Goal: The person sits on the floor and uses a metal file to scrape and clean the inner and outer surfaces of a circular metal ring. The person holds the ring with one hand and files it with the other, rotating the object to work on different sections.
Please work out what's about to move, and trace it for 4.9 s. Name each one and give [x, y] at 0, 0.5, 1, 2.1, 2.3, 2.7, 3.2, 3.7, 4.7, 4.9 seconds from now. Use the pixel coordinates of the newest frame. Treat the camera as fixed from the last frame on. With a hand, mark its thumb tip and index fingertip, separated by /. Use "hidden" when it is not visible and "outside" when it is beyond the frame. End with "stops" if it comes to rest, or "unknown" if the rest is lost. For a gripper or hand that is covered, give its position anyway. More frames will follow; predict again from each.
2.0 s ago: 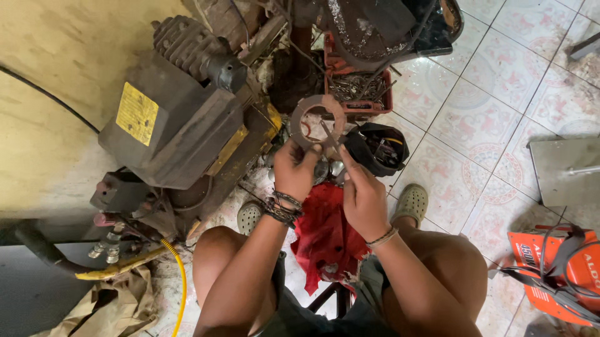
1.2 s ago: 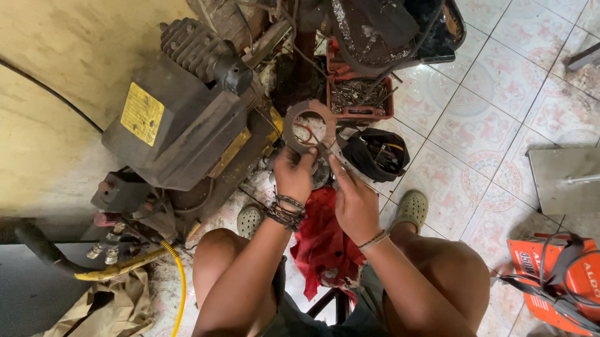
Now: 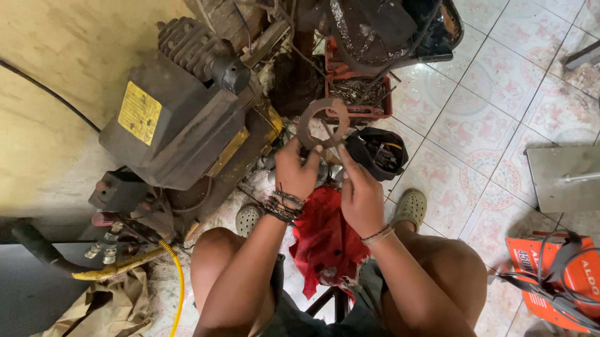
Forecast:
rusty flat metal ring: [323, 124] [305, 121] [307, 126] [293, 117] [289, 117] [280, 115] [287, 114] [291, 116] stops
thin metal file: [335, 142] [321, 146] [321, 148] [313, 148] stops
left hand: [318, 146]/[318, 145] [307, 142]/[310, 139] [311, 148]/[312, 144] [294, 141]/[295, 138] [294, 140]/[295, 139] [286, 136]/[288, 136] [291, 137]/[294, 138] [297, 141]/[300, 139] stops
right hand: [351, 174]/[341, 148] [342, 178]/[330, 149] [339, 179]/[327, 149] [342, 182]/[325, 157] [343, 184]/[323, 159] [343, 186]/[320, 163] [345, 182]/[325, 158] [343, 182]/[329, 158] [339, 183]/[318, 162] [340, 184]/[319, 162]

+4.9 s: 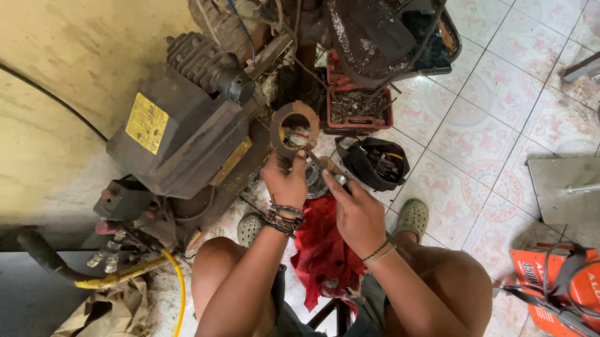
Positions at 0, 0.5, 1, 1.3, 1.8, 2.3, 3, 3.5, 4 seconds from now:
rusty flat metal ring: [295, 130] [294, 127] [296, 129] [316, 139] [302, 134] [279, 123] [318, 139] [314, 138] [313, 140]
thin metal file: [317, 162] [322, 158] [320, 160] [327, 158] [323, 159] [329, 163] [344, 161] [328, 163] [330, 163]
left hand: [297, 152]/[299, 150] [302, 153]/[302, 147] [296, 154]/[300, 152] [316, 160]/[319, 158] [305, 158]/[307, 157] [284, 146]/[287, 149] [321, 160]/[320, 157] [314, 159]/[314, 156] [315, 161]/[317, 161]
right hand: [342, 194]/[322, 173] [346, 191]/[335, 166] [342, 187]/[327, 163] [343, 185]/[331, 162] [342, 184]/[327, 160] [352, 192]/[342, 171] [350, 180]/[342, 175] [340, 181]/[329, 178] [341, 180]/[337, 175]

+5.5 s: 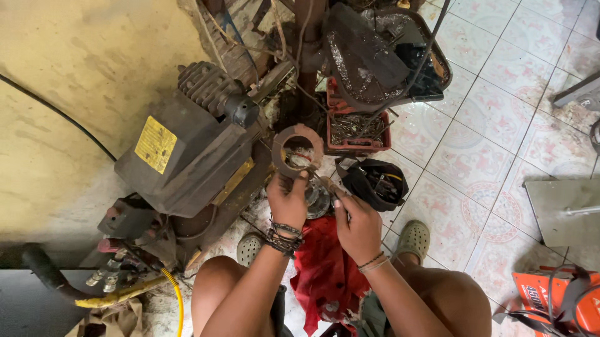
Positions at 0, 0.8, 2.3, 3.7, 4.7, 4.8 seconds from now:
rusty flat metal ring: [297, 152] [311, 158] [327, 157] [339, 165] [321, 154] [334, 160]
thin metal file: [323, 183] [353, 177] [337, 185] [345, 183] [334, 182] [342, 184]
left hand: [302, 174]/[304, 169] [314, 179]/[312, 184] [328, 180]/[329, 186] [339, 190]/[339, 186] [321, 179]/[323, 178] [333, 186]/[333, 184]
right hand: [337, 201]/[334, 192] [358, 189]/[340, 195] [340, 209]/[328, 191] [353, 203]/[338, 206] [345, 209]/[331, 206] [350, 204]/[332, 198]

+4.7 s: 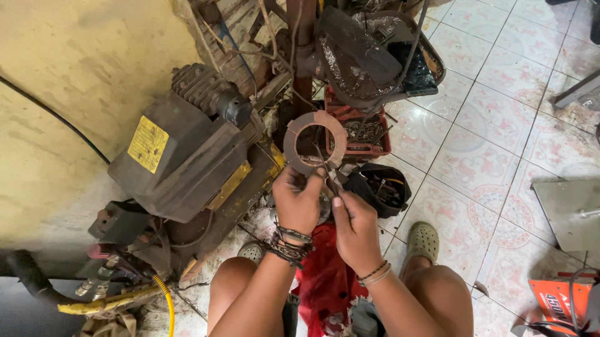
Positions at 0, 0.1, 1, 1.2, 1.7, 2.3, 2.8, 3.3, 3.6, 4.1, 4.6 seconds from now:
rusty flat metal ring: [315, 143] [329, 150] [332, 152] [313, 145] [331, 153] [317, 147] [330, 154] [318, 147] [324, 150] [324, 149] [314, 142]
thin metal file: [329, 172] [337, 172] [340, 176] [328, 175] [337, 171] [329, 173] [336, 171] [331, 176] [335, 177] [335, 176] [352, 166]
left hand: [316, 169]/[317, 168] [328, 177]/[328, 174] [332, 179]/[333, 175] [316, 173]/[318, 168] [330, 178]/[332, 174] [317, 172]/[320, 168] [330, 181]/[331, 177] [317, 174]/[320, 171] [325, 178]/[325, 173] [327, 177]/[326, 173] [313, 166]/[319, 172]
right hand: [342, 199]/[327, 198] [346, 192]/[327, 188] [349, 196]/[336, 190] [337, 195]/[324, 190] [347, 193]/[334, 193] [338, 192]/[328, 211] [346, 190]/[333, 202] [341, 197]/[327, 195] [345, 197]/[331, 199] [346, 192]/[329, 197] [363, 191]/[346, 190]

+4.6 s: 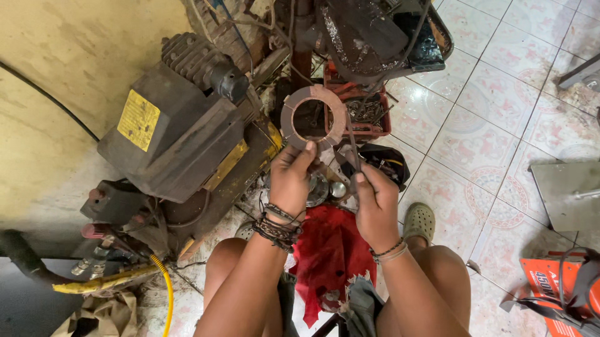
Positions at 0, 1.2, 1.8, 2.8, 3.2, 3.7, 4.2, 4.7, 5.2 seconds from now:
rusty flat metal ring: [313, 119] [310, 117] [304, 115] [318, 122] [324, 126] [311, 122] [310, 122] [318, 127] [306, 119]
thin metal file: [353, 145] [344, 150] [324, 145] [329, 141] [332, 140] [323, 142] [324, 143] [326, 144] [321, 143]
right hand: [365, 171]/[346, 169] [355, 175]/[351, 149] [350, 183]/[333, 152] [351, 182]/[336, 150] [352, 179]/[338, 145] [345, 184]/[329, 151] stops

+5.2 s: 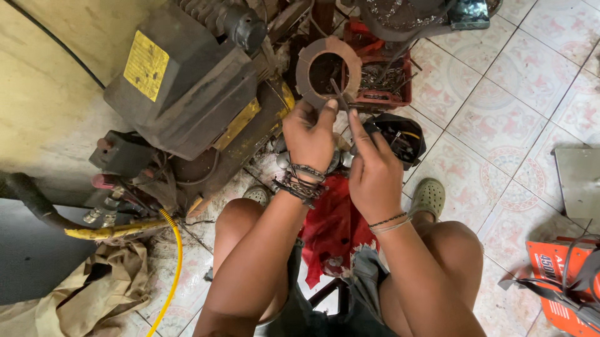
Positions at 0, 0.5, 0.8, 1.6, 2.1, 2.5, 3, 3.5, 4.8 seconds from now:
rusty flat metal ring: [328, 74] [334, 78] [351, 87] [338, 86] [310, 63] [350, 76] [320, 66] [333, 75] [328, 76]
thin metal file: [343, 101] [346, 104] [356, 101] [343, 99] [360, 96] [365, 95] [346, 103] stops
left hand: [330, 101]/[331, 106] [333, 102]/[335, 105] [347, 115]/[348, 115] [337, 108]/[338, 115] [307, 92]/[311, 90] [327, 97]/[331, 94] [315, 99]/[323, 105] [330, 103]/[333, 105] [326, 108]/[330, 109]
right hand: [368, 148]/[354, 112] [368, 150]/[355, 113] [370, 144]/[360, 107] [358, 141]/[350, 109] [379, 145]/[370, 111] [382, 140]/[373, 106] [367, 145]/[354, 111] [366, 146]/[355, 112] [360, 147]/[349, 115]

